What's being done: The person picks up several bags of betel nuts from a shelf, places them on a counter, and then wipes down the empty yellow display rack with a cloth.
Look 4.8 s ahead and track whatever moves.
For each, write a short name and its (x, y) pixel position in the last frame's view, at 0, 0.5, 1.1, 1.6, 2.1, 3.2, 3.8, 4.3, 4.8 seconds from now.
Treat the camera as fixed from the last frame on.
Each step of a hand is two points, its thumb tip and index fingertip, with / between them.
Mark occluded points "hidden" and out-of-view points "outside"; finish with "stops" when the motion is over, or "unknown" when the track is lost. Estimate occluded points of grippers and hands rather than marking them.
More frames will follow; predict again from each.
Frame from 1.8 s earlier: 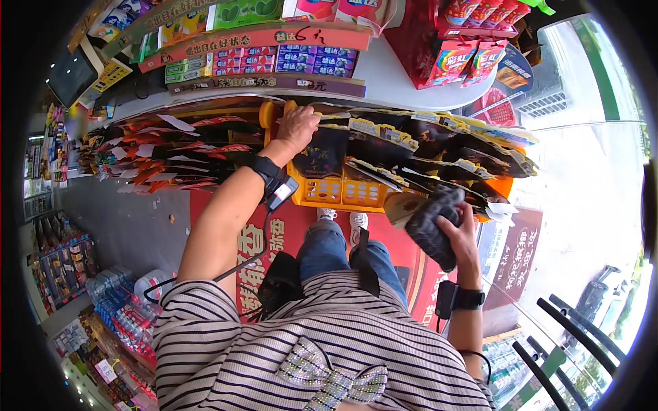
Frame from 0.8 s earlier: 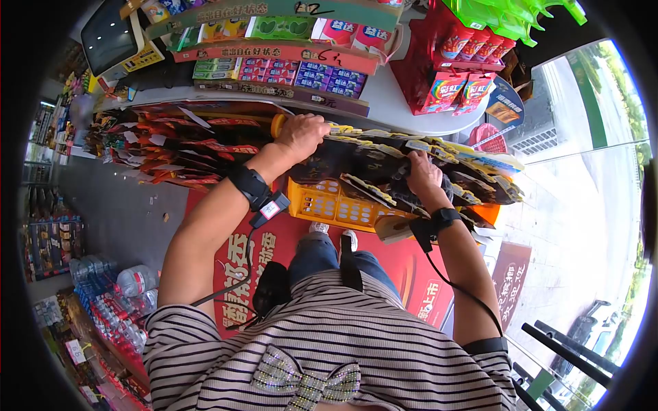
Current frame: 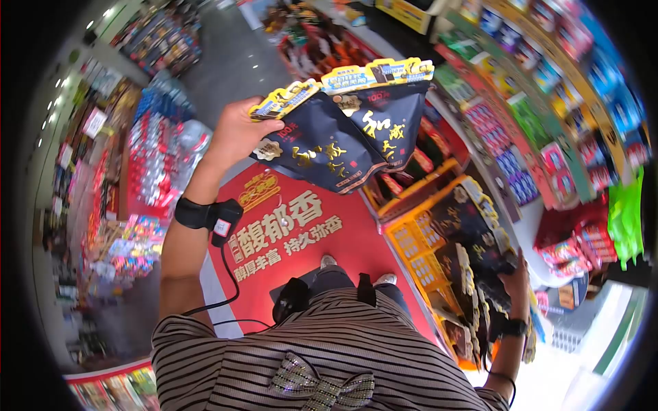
dark checked cloth: (498, 279) (465, 227) (339, 181) (392, 242) (484, 249) (363, 238) (403, 273) (458, 295) (466, 292)
bunch of navy betel nut bags: (344, 125) (192, 183) (191, 206) (263, 195) (272, 211) (289, 223) (282, 214) (253, 198) (241, 212)
navy betel nut bags with yellow tops: (461, 216) (461, 216) (461, 216) (461, 216) (458, 216) (294, 204) (297, 220) hidden hidden
left hand: (281, 124)/(276, 115) (168, 192)/(164, 183) (176, 220)/(170, 216) (230, 197)/(225, 175) (241, 212)/(235, 208) (267, 217)/(268, 214) (246, 207)/(243, 202) (224, 190)/(212, 162) (209, 224)/(201, 211)
right hand: (502, 277)/(522, 247) (475, 207)/(484, 195) (347, 146)/(339, 151) (401, 207)/(404, 221) (501, 232)/(520, 226) (324, 216)/(331, 213) (402, 244)/(414, 217) (461, 271)/(483, 258) (473, 265)/(480, 267)

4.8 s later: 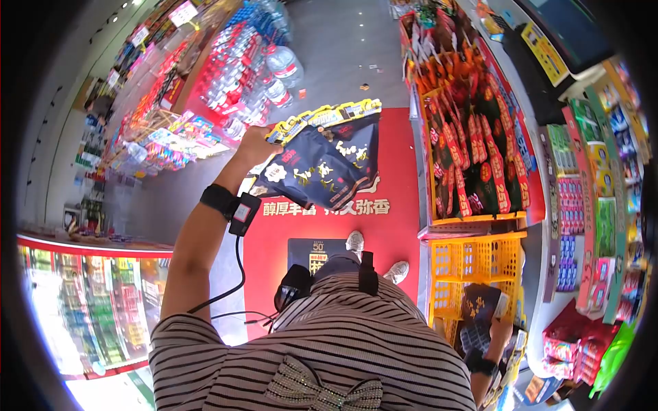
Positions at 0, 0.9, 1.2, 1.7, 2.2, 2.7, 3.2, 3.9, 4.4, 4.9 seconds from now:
dark checked cloth: (476, 335) (384, 130) (327, 108) (334, 70) (353, 25) (325, 41) (305, 44) (299, 14) (358, 15) (415, 22)
bunch of navy betel nut bags: (321, 156) (286, 153) (282, 135) (299, 73) (279, 41) (253, 33) (222, 38) (249, 25) outside outside
small dark betel nut bag: (482, 303) (364, 96) (297, 116) hidden hidden hidden hidden hidden hidden hidden
left hand: (281, 153)/(277, 136) (272, 148)/(271, 144) (274, 123)/(277, 112) (292, 56)/(299, 53) (265, 39)/(264, 36) (228, 40)/(228, 33) (201, 42)/(203, 33) (228, 20)/(229, 18) outside outside
right hand: (496, 315)/(500, 320) (368, 94)/(383, 95) (292, 121)/(294, 116) (307, 63)/(309, 64) (356, 9)/(349, 17) (314, 34)/(323, 34) (296, 37)/(302, 37) outside/(305, 3) (359, 6)/(365, 11) (425, 17)/(430, 23)

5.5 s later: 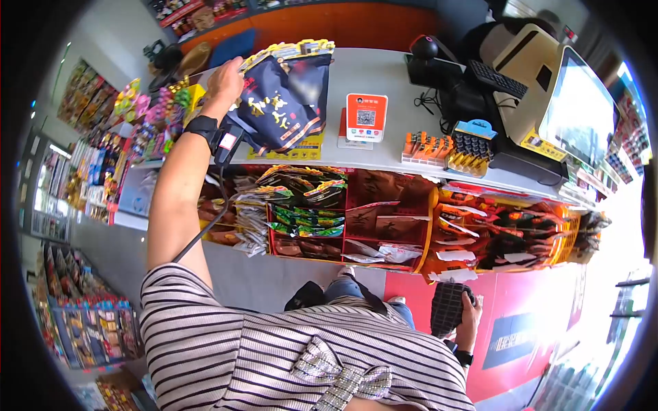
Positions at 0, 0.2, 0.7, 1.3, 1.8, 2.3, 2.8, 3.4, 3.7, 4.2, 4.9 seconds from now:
dark checked cloth: (447, 308) (444, 317) (444, 313) (448, 300) (442, 302) (439, 310) (436, 310) (432, 314) (434, 308) (428, 300) (417, 302)
bunch of navy betel nut bags: (281, 98) (284, 82) (293, 87) (301, 99) (293, 101) (302, 110) (311, 106) (274, 104) (209, 99) (253, 135) (280, 133)
left hand: (240, 73)/(239, 64) (244, 60)/(243, 55) (260, 68)/(261, 38) (280, 104)/(281, 76) (294, 131)/(301, 103) (271, 148)/(240, 127) (290, 124)/(274, 102) (235, 111)/(231, 107) (171, 121)/(166, 121) (263, 163)/(261, 156) (302, 167)/(304, 145)
right hand: (467, 293)/(467, 292) (463, 305)/(463, 304) (464, 301)/(465, 301) (468, 286)/(466, 284) (460, 287)/(461, 287) (458, 296)/(458, 295) (456, 296)/(456, 296) (451, 301)/(453, 302) (452, 294)/(454, 293) (447, 286)/(449, 285) (434, 287)/(436, 287)

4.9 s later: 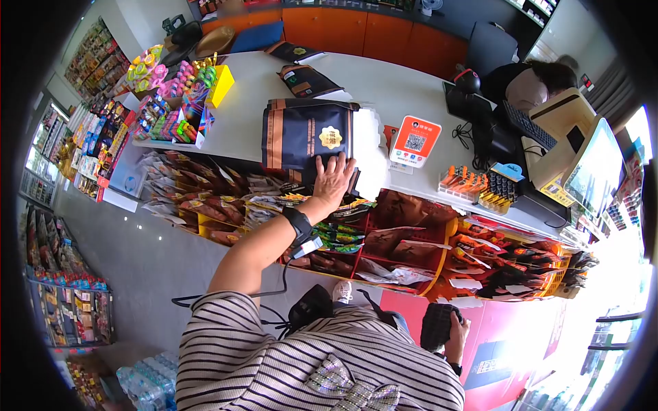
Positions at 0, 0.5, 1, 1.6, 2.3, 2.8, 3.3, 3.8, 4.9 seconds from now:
dark checked cloth: (437, 326) (439, 312) (394, 278) (371, 317) (381, 342) (369, 362) (417, 409) outside (549, 395)
bunch of navy betel nut bags: (319, 139) (321, 153) (329, 157) (327, 150) (327, 150) (327, 150) (327, 150) (327, 150) hidden
small dark betel nut bag: (294, 52) (294, 52) (294, 52) (292, 48) (305, 26) (326, 78) (316, 97) (316, 97) hidden
left hand: (344, 181)/(354, 159) (349, 201)/(358, 171) (301, 135)/(307, 110) (302, 63)/(299, 51) (287, 36)/(287, 36) (334, 84)/(332, 80) (444, 235)/(428, 228) (523, 333)/(519, 324) (554, 390)/(552, 388)
right hand: (455, 313)/(454, 313) (452, 295)/(453, 293) (407, 257)/(406, 255) (394, 306)/(390, 305) (403, 331)/(405, 332) (391, 359)/(391, 362) (433, 410)/(436, 407) outside (550, 402)/(551, 396)

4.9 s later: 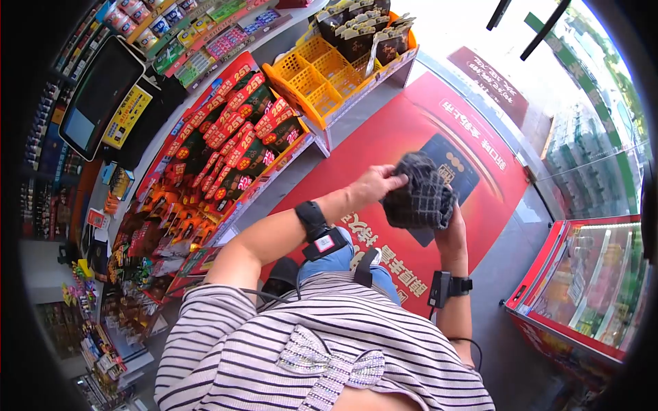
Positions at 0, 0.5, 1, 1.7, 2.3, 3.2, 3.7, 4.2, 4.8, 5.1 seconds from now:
dark checked cloth: (418, 193) (343, 101) (327, 83) (311, 47) (316, 60) (298, 76) stops
left hand: (405, 177)/(408, 174) (336, 79)/(346, 83) (306, 85)/(290, 89) (319, 42)/(313, 39) (174, 133)/(170, 134) (182, 117)/(179, 120) (176, 122)/(174, 130) (179, 117)/(176, 126) (177, 123)/(174, 133) (174, 122)/(174, 132)
right hand: (455, 196)/(442, 183) (387, 114)/(379, 122) (344, 61)/(337, 68) (319, 50)/(309, 57) (320, 52)/(312, 58) (288, 83)/(295, 77) (286, 80)/(285, 82) (294, 70)/(296, 68) stops

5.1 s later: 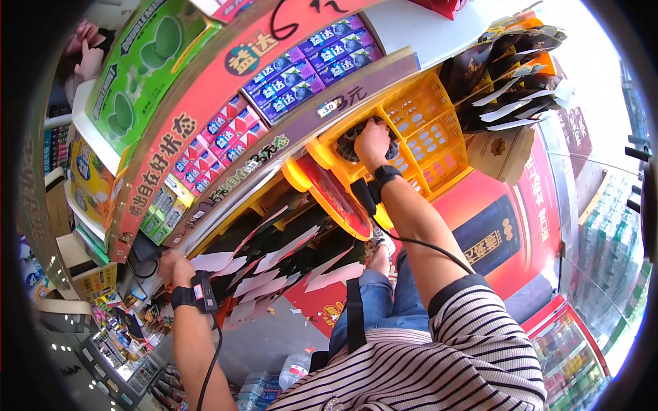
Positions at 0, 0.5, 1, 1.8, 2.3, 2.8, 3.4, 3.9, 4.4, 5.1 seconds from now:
dark checked cloth: (362, 142) (363, 139) (361, 140) (362, 143) (365, 142) (362, 138) (361, 140) (367, 145) (374, 150) (367, 143)
right hand: (364, 133)/(369, 125) (367, 132)/(378, 125) (361, 134)/(376, 121) (363, 139)/(366, 127) (363, 138)/(370, 124) (353, 137)/(371, 121) (360, 138)/(373, 136) (375, 143)/(374, 144) (361, 156)/(359, 144) (350, 156)/(347, 152)

